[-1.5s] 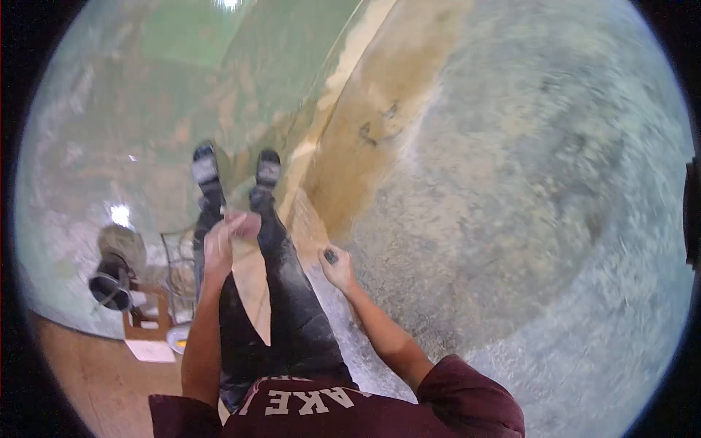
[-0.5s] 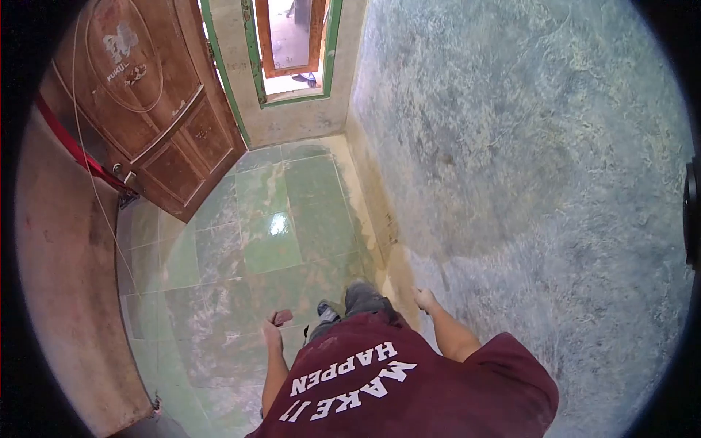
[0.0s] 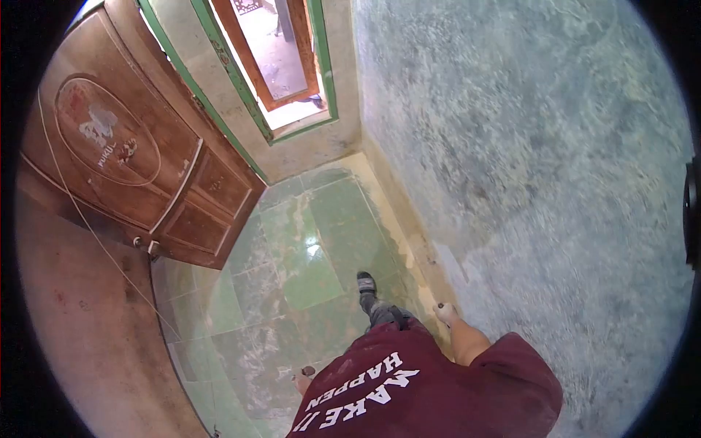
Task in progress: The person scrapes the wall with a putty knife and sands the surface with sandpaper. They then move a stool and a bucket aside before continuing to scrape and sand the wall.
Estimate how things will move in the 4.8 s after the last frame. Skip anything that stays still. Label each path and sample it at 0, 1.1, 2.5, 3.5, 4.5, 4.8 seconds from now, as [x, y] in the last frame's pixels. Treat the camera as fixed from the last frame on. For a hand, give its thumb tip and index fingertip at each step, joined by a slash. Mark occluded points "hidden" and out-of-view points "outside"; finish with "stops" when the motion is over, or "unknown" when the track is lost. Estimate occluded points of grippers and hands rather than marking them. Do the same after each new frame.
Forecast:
putty knife with green-black handle: [440, 306] [407, 301] [390, 287] [356, 380] outside outside
reddish sandpaper piece: [308, 371] [314, 187] [368, 208] [413, 258] [469, 338] [462, 383]
left hand: [305, 373]/[300, 369] [307, 175]/[316, 187] [381, 201]/[373, 208] [428, 254]/[419, 256] [477, 339]/[476, 339] [469, 386]/[463, 386]
right hand: [433, 306]/[438, 311] [421, 287]/[416, 298] [386, 297]/[383, 297] [356, 407]/[355, 398] outside outside

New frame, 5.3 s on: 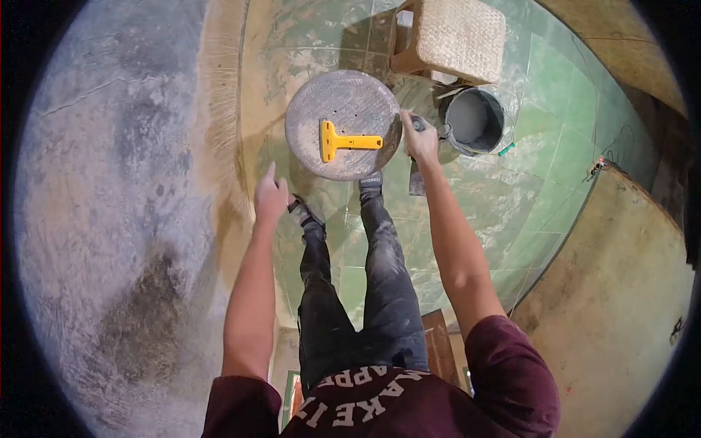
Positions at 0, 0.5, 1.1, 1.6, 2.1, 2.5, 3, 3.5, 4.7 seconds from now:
putty knife with green-black handle: [417, 162] [417, 165] [475, 156] [468, 212] outside [386, 404] outside [189, 425] outside
reddish sandpaper piece: [289, 200] [304, 167] [373, 171] [348, 215] outside [232, 398] [191, 429] [194, 430] [301, 435]
round metal stool: [343, 125] [350, 125] [418, 135] [423, 131] stops
left hand: [283, 180]/[276, 168] [300, 146]/[305, 142] [368, 149]/[363, 142] [353, 192]/[349, 195] outside [211, 399]/[214, 389] [179, 430]/[173, 424] [187, 430]/[181, 423] outside/[308, 431]
right hand: [409, 113]/[407, 127] [405, 122]/[408, 143] [468, 135]/[467, 156] [474, 176]/[477, 178] outside [357, 415]/[376, 392] outside [164, 421]/[174, 418] outside

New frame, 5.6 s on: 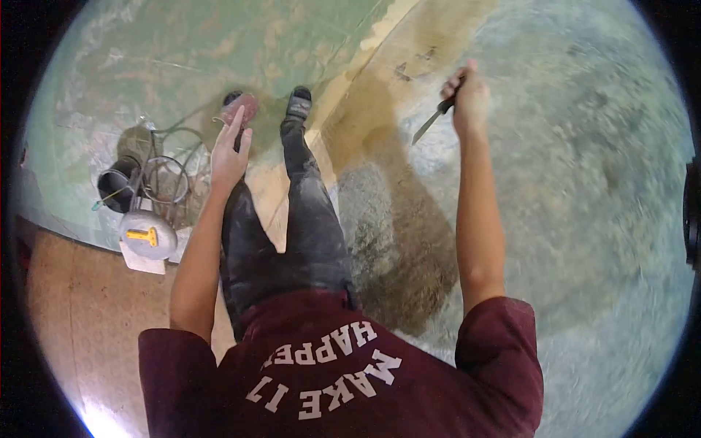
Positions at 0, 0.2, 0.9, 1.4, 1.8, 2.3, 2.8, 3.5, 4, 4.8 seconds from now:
putty knife with green-black handle: [440, 109] [399, 120] [330, 123] [320, 153] [361, 134] [344, 149] [342, 136] [307, 131] [305, 118] [362, 99]
reddish sandpaper piece: [240, 108] [262, 118] [249, 134] [267, 145] [270, 142] [269, 137] [268, 139] [264, 134] [271, 130] [273, 142]
left hand: [247, 130]/[242, 106] [268, 138]/[266, 117] [250, 148]/[251, 135] [264, 155]/[266, 144] [267, 152]/[268, 141] [266, 146]/[268, 135] [265, 145]/[268, 136] [260, 140]/[263, 131] [244, 127]/[270, 126] [277, 148]/[278, 139]
right hand: [474, 62]/[461, 80] [405, 78]/[400, 90] [325, 112]/[325, 119] [317, 144]/[320, 149] [366, 126]/[368, 131] [351, 136]/[352, 138] [341, 130]/[342, 132] [301, 125]/[302, 127] [299, 117]/[302, 119] [357, 84]/[356, 95]

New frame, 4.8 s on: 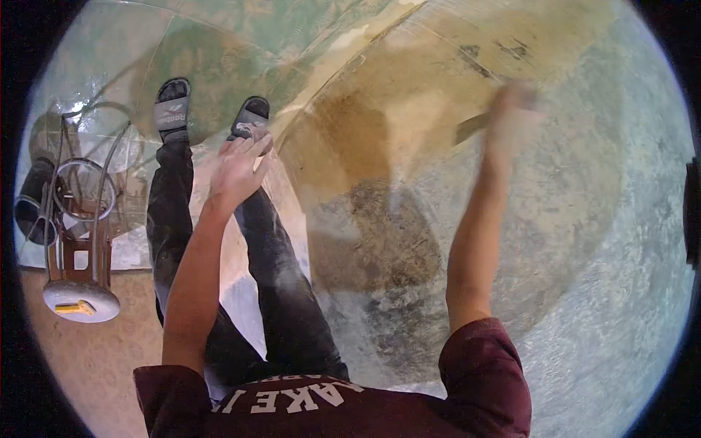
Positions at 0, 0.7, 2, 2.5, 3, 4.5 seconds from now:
putty knife with green-black handle: [490, 118] [335, 185] [441, 145] [372, 139] [440, 156] [329, 192]
reddish sandpaper piece: [257, 139] [260, 131] [267, 148] [260, 139] [267, 140] [264, 154]
left hand: [266, 153]/[266, 134] [266, 145]/[268, 131] [261, 151]/[268, 143] [254, 144]/[263, 137] [256, 143]/[266, 136] [250, 146]/[260, 143]
right hand: [487, 86]/[476, 104] [337, 176]/[341, 178] [430, 121]/[433, 119] [360, 127]/[364, 132] [396, 144]/[395, 147] [329, 189]/[332, 183]

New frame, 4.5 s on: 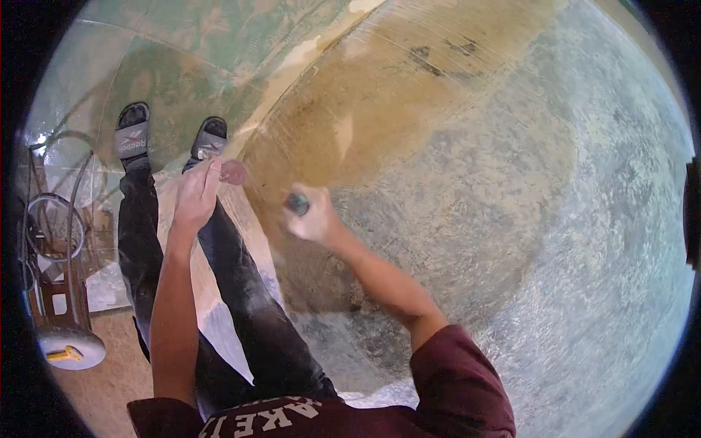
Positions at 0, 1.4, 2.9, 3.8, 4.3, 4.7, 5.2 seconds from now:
putty knife with green-black handle: [297, 204] [327, 156] [342, 137] [364, 128] [402, 134] [513, 81] [474, 77]
reddish sandpaper piece: [230, 172] [222, 169] [202, 147] [205, 153] [208, 147] [210, 141] [215, 145]
left hand: [216, 165]/[225, 162] [211, 159]/[219, 161] [189, 142]/[205, 143] [193, 146]/[207, 148] [193, 141]/[210, 144] [195, 134]/[212, 139] [201, 141]/[216, 143]
right hand: [297, 201]/[299, 194] [327, 146]/[329, 153] [343, 135]/[348, 138] [395, 99]/[357, 103] [424, 105]/[420, 115] [591, 74]/[570, 86] [525, 43]/[514, 67]

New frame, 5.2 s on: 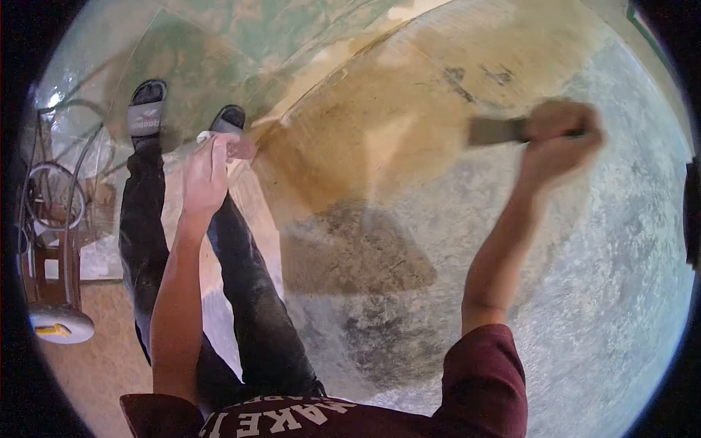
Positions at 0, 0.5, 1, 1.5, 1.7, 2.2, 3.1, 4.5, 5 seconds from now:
putty knife with green-black handle: [522, 130] [349, 180] [253, 245] [441, 315] [421, 333] [292, 229] [234, 266] [219, 280] [220, 278]
reddish sandpaper piece: [234, 146] [223, 158] [221, 184] [213, 255] [201, 281] [170, 270] [180, 262] [170, 261] [172, 260]
left hand: [220, 139]/[236, 143] [206, 153]/[222, 153] [211, 175]/[224, 175] [198, 254]/[210, 243] [185, 285]/[196, 274] [158, 270]/[169, 268] [171, 263]/[180, 258] [162, 263]/[172, 258] [164, 262]/[173, 257]
right hand: [579, 107]/[563, 129] [374, 145]/[366, 165] [245, 234]/[244, 242] [507, 338]/[490, 336] [489, 358]/[471, 355] [296, 223]/[295, 225] [224, 250]/[230, 250] [216, 269]/[216, 273] [214, 271]/[213, 269]

